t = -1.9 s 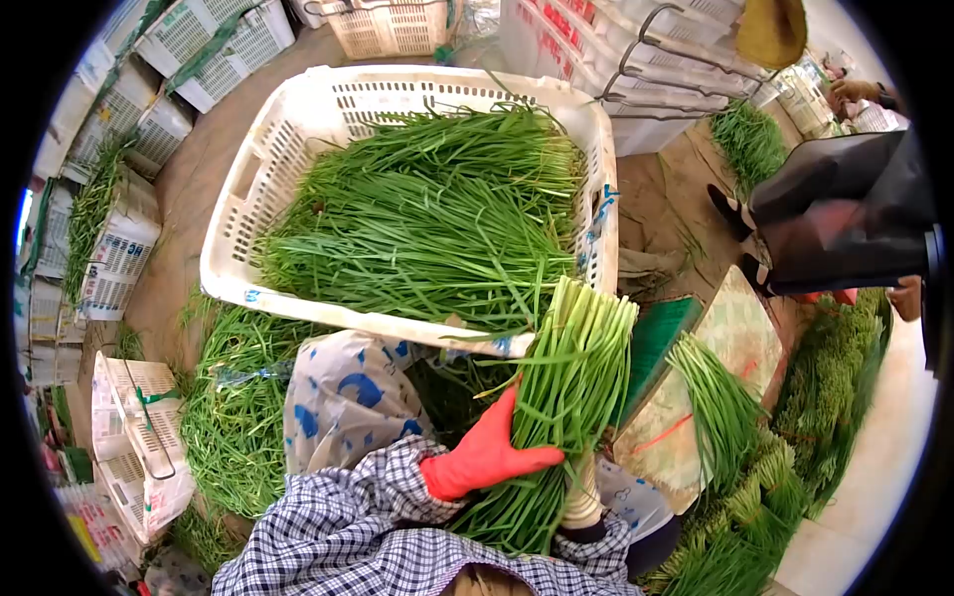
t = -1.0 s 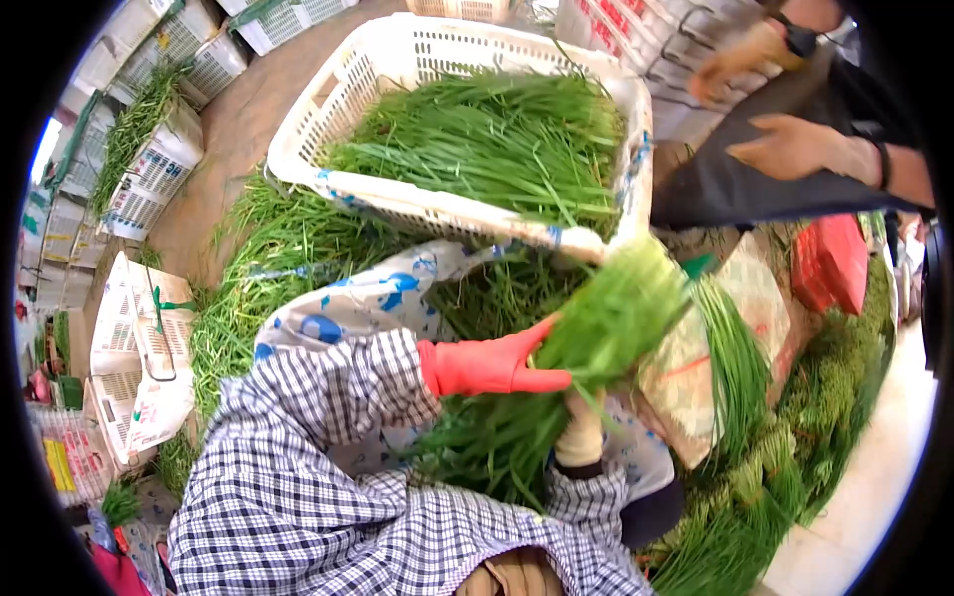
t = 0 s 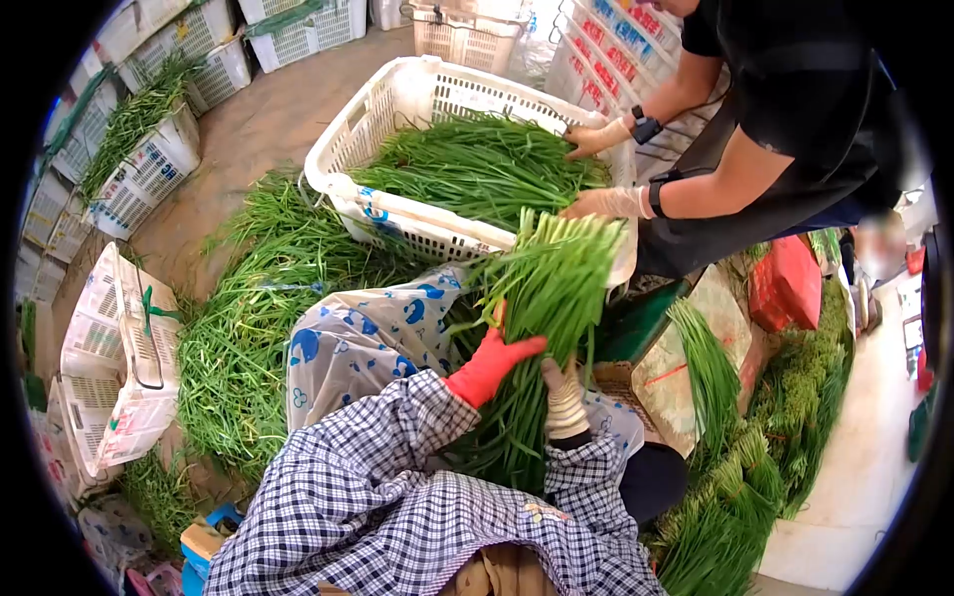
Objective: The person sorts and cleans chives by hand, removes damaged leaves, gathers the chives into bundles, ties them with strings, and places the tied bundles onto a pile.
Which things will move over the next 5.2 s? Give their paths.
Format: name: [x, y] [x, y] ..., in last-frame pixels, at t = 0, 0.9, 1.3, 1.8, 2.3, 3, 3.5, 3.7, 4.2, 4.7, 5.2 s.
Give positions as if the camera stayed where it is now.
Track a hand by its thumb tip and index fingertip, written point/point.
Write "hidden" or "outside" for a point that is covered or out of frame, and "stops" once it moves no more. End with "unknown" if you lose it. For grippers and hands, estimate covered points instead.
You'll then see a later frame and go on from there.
bunch of green chives: [540, 335] [477, 343] [445, 385] [436, 385] [432, 395] [440, 419] [449, 426] [449, 436] [452, 437] [447, 441] [457, 435]
left hand: [540, 347]/[533, 312] [439, 455]/[454, 395] [385, 487]/[403, 430] [374, 481]/[380, 422] [372, 471]/[383, 406] [360, 465]/[390, 413] [364, 467]/[389, 427] [358, 471]/[384, 434] [357, 467]/[390, 435] stops
right hand: [534, 361]/[559, 329] [575, 283]/[549, 264] [647, 308]/[629, 304] [609, 318]/[595, 322] [499, 338]/[495, 325] [502, 352]/[492, 358] [533, 364]/[516, 315] [496, 373]/[491, 370] [480, 403]/[478, 393] [463, 405]/[475, 398] [562, 351]/[561, 320]

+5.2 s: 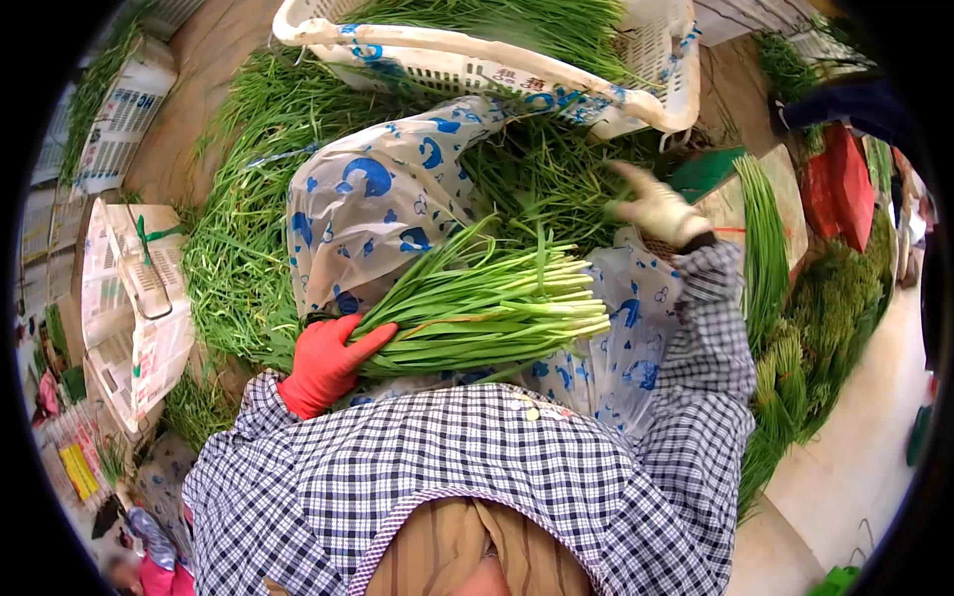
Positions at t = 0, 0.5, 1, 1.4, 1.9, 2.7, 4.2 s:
bunch of green chives: [477, 308] [463, 292] [471, 303] [458, 313] [465, 298] [465, 285] [455, 248]
left hand: [363, 352]/[396, 324] [370, 354]/[379, 295] [373, 358]/[398, 309] [375, 355]/[393, 294] [384, 371]/[389, 294] [383, 407]/[392, 331] [374, 388]/[387, 316]
right hand: [609, 203]/[608, 165] [601, 169]/[593, 166] [531, 215]/[529, 211] [489, 267]/[486, 258] [548, 261]/[516, 231] [650, 142]/[645, 129] [560, 225]/[549, 213]

